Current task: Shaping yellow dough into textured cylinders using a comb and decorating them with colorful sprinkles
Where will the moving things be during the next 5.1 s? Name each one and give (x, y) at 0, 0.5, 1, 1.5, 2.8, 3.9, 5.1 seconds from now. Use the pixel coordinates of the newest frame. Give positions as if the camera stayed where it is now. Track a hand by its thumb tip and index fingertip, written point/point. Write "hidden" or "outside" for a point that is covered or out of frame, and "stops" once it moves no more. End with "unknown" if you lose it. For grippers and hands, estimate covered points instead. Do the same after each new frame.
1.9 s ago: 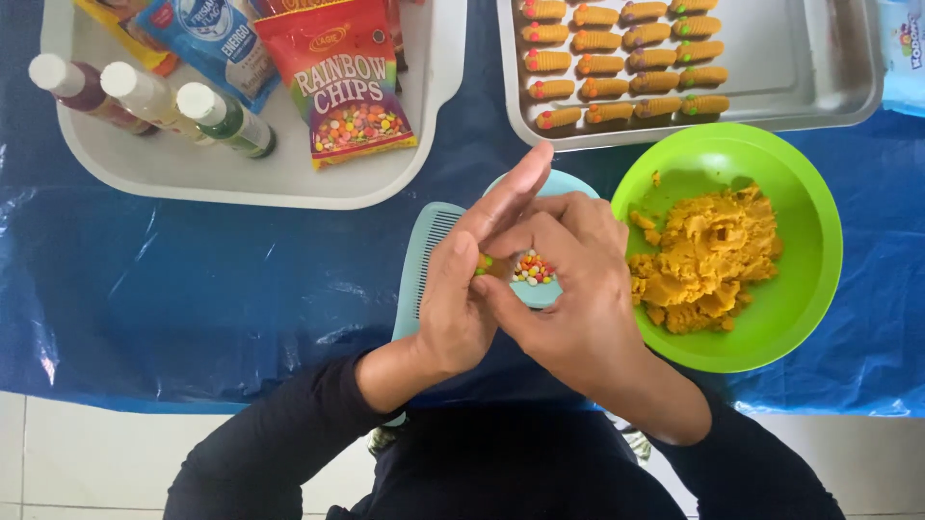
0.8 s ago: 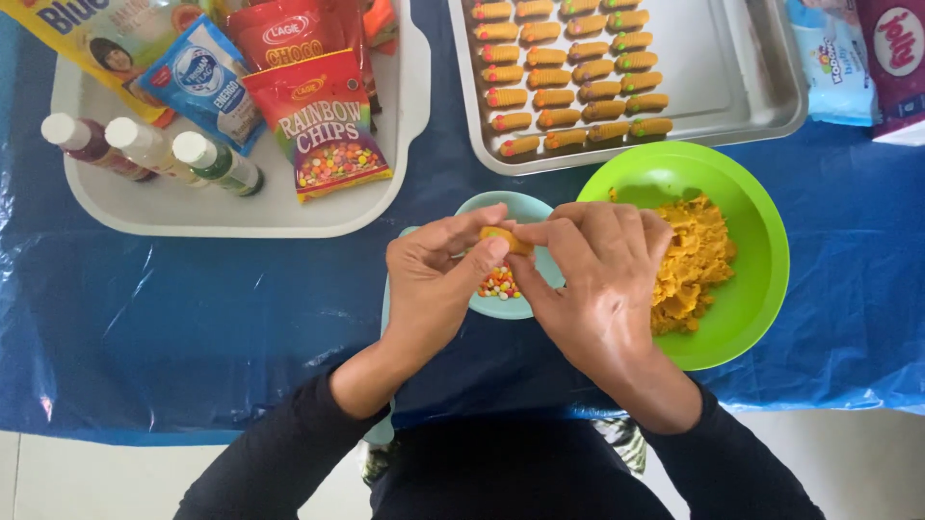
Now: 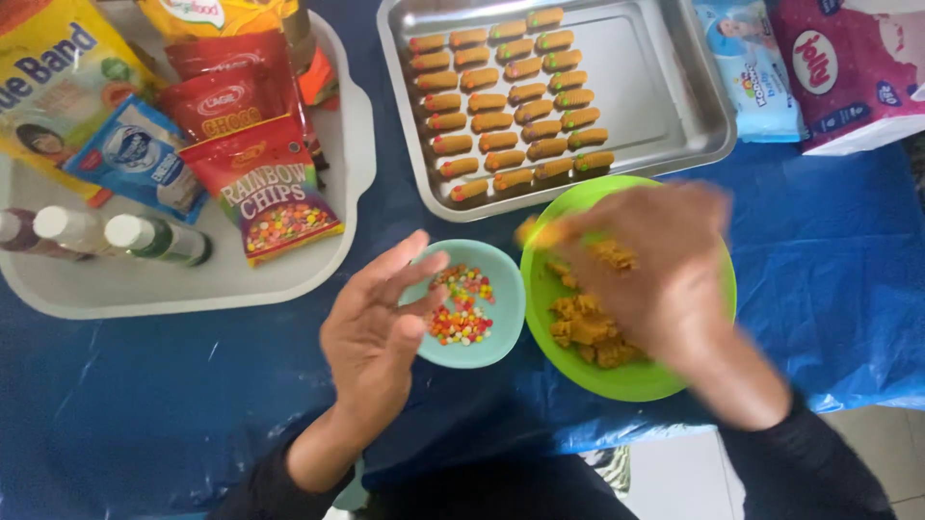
ridged yellow dough cylinder with green sprinkles: (543, 231) (644, 105) (633, 139) stops
left hand: (416, 322)/(406, 253) (396, 276)/(406, 265) (383, 273)/(388, 277) (371, 282)/(379, 284) (447, 296)/(463, 304) (610, 385)/(594, 388) (581, 377)/(573, 373)
right hand: (554, 232)/(552, 236) (657, 104)/(661, 91) (651, 142)/(640, 116) (639, 134)/(638, 131) (657, 278)/(625, 227) (629, 251)/(607, 240) (650, 225)/(655, 212)

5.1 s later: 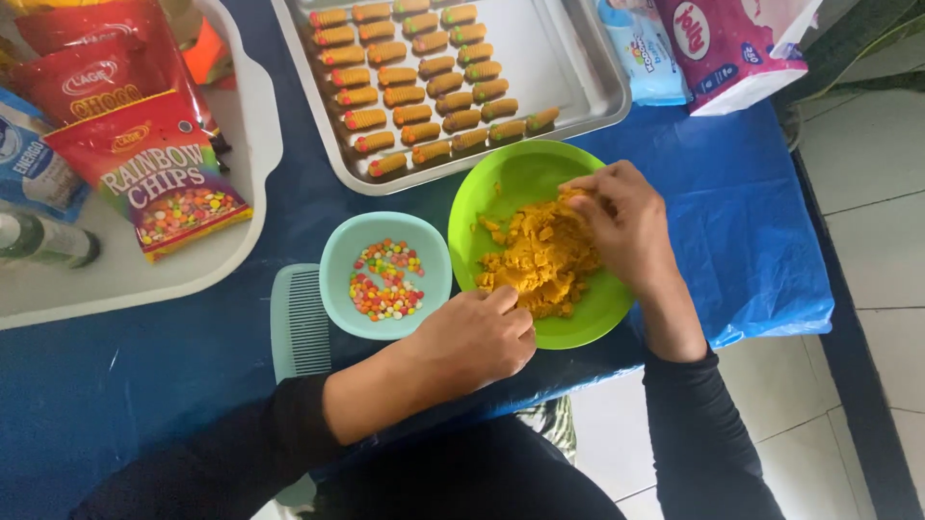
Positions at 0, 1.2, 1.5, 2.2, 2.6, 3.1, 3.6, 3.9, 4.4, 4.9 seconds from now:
small yellow dough piece: (574, 195) (572, 204) (572, 206) (583, 209) (590, 212) (594, 200) hidden hidden hidden hidden
left hand: (518, 343)/(510, 342) (521, 340)/(516, 339) (522, 338)/(517, 338) (573, 235)/(597, 182) (593, 212)/(614, 195) (619, 203)/(599, 116) (487, 131)/(522, 111) (466, 131)/(484, 182) (541, 176)/(609, 138) (574, 290)/(583, 186)
right hand: (564, 192)/(568, 180) (549, 223)/(552, 204) (568, 205)/(562, 197) (589, 210)/(585, 193) (578, 216)/(579, 206) (583, 223)/(584, 174) (568, 211)/(532, 101) (531, 230)/(481, 107) (568, 227)/(550, 33) (517, 451)/(439, 301)

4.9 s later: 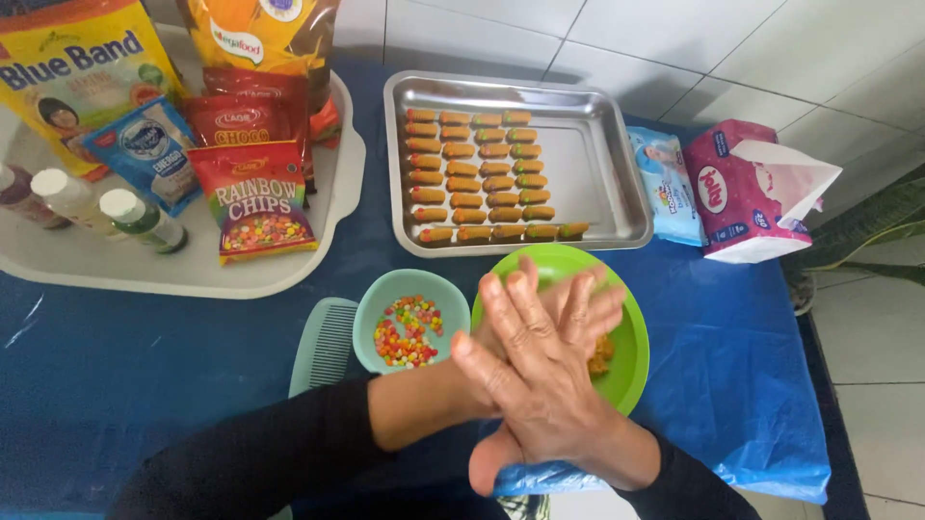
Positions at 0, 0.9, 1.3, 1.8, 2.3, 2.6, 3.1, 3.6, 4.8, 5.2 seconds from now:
small yellow dough piece: hidden hidden hidden hidden hidden hidden hidden (431, 210) (460, 221) (581, 255)
left hand: (565, 368)/(590, 285) (473, 247)/(536, 248) (472, 259)/(558, 275) (474, 377)/(464, 210) (357, 392)/(341, 187) (368, 366)/(346, 142) (369, 230)/(369, 47) (362, 124)/(475, 116) (453, 168)/(484, 142) (478, 238)/(490, 152)
right hand: (485, 497)/(451, 343) (485, 488)/(461, 287) (448, 502)/(382, 421) (441, 486)/(407, 286) (407, 216)/(441, 52) (422, 181)/(426, 21) (417, 169)/(408, 21) (406, 126)/(410, 23) (501, 238)/(509, 214) (555, 263)/(581, 244)

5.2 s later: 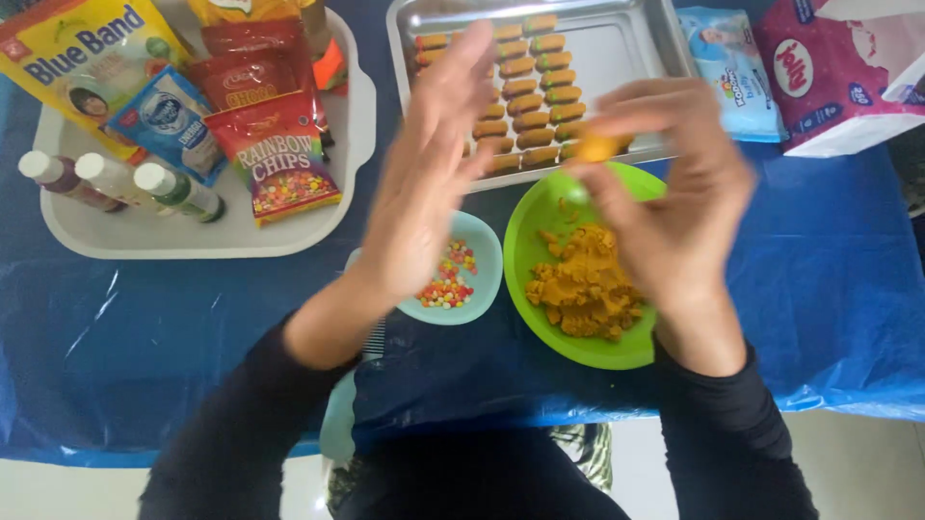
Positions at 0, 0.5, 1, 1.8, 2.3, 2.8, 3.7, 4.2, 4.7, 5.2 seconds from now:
small yellow dough piece: (597, 146) (754, 126) (727, 135) (631, 178) (560, 188) (553, 186) (538, 183) (560, 183) (559, 179) (546, 211)
light teal plastic comb: (351, 368) (351, 368) (347, 367) (587, 204) (576, 206) (541, 187) (543, 210) (566, 220) (565, 221) (462, 261)
left hand: (454, 132)/(472, 36) (376, 290)/(360, 224) (368, 326)/(362, 265) (522, 167)/(522, 135) (534, 173)/(534, 148) (485, 156)/(516, 141) (509, 173)/(530, 152) (511, 166)/(531, 156) (508, 167)/(528, 150) (412, 198)/(433, 165)
right hand: (565, 161)/(596, 134) (726, 133)/(759, 115) (701, 142)/(727, 124) (612, 183)/(633, 167) (563, 162)/(560, 108) (501, 154)/(505, 65) (535, 101)/(522, 62) (620, 70)/(569, 67) (561, 211)/(570, 172) (547, 221)/(552, 195)

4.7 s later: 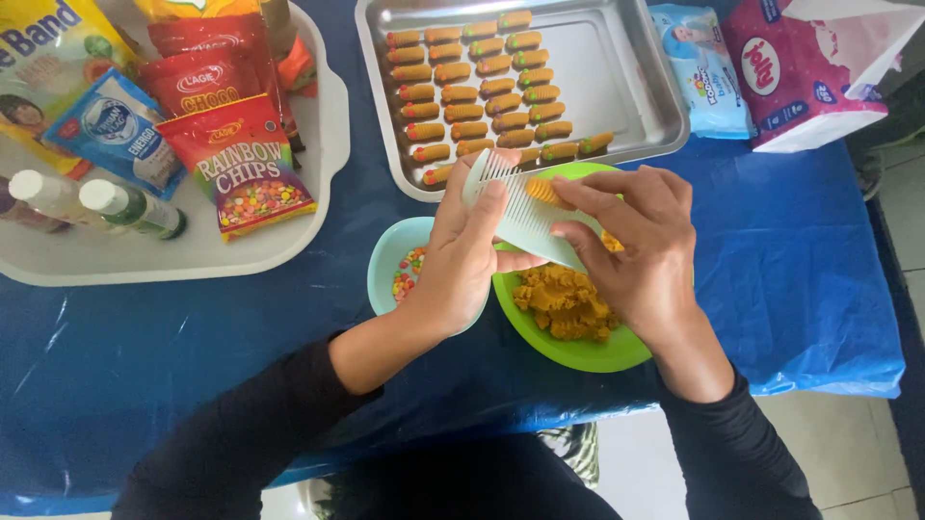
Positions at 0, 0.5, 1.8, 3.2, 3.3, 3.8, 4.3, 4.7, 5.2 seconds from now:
small yellow dough piece: (549, 192) (539, 227) (414, 268) (350, 225) (334, 224) (329, 229) (329, 233) (331, 233) (351, 250)
light teal plastic comb: (556, 234) (451, 281) (359, 333) stops
left hand: (498, 183)/(516, 161) (401, 222)/(420, 183) (380, 188)/(483, 196) (330, 167)/(408, 140) (321, 181)/(392, 136) (319, 188)/(383, 146) (312, 189)/(382, 148) (310, 188)/(380, 146) (303, 180)/(424, 182)
right hand: (553, 225)/(560, 185) (540, 237)/(545, 210) (433, 287)/(417, 242) (396, 207)/(407, 199) (433, 199)/(437, 210) (431, 242)/(442, 263) (427, 237)/(438, 260) (425, 235)/(438, 258) (399, 210)/(407, 215)

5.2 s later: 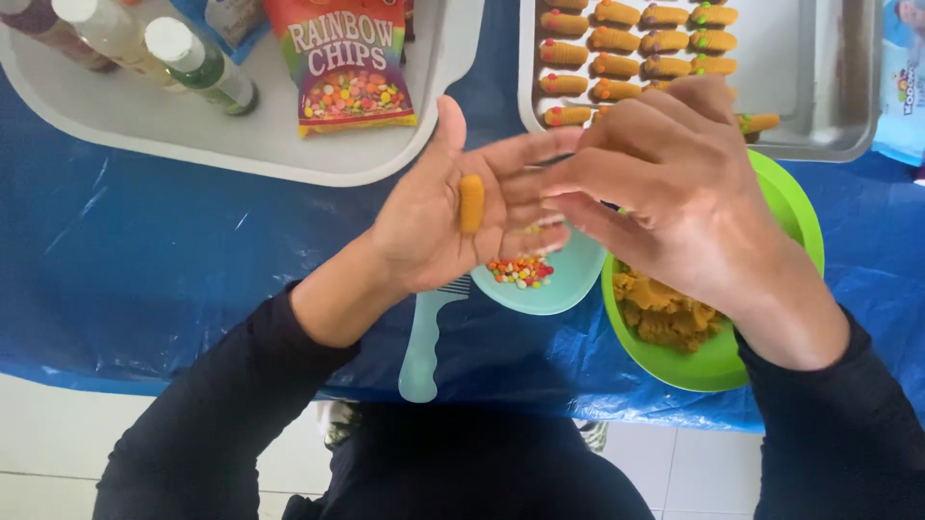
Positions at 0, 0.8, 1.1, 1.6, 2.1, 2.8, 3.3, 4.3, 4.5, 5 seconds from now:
small yellow dough piece: (471, 204) (491, 236) (491, 232) (490, 234) (483, 228) (434, 172) (437, 173) (447, 183) (446, 189) (443, 198)
green candy sprinkle: (545, 198) (504, 211) (503, 207) (501, 207) (493, 202) (434, 149) (437, 150) (447, 162) (447, 170) (443, 177)
left hand: (442, 100)/(582, 141) (495, 144)/(608, 214) (492, 144)/(606, 204) (494, 141)/(602, 201) (479, 135)/(595, 193) (426, 83)/(536, 85) (415, 82)/(529, 79) (393, 96)/(532, 91) (395, 107)/(535, 96) (439, 139)/(534, 94)
right hand: (549, 173)/(565, 185) (495, 202)/(513, 203) (501, 184)/(529, 201) (500, 168)/(521, 204) (497, 174)/(505, 196) (641, 106)/(621, 130) (510, 198)/(510, 226) (527, 195)/(533, 221) (539, 200)/(539, 227) (557, 228)/(562, 224)

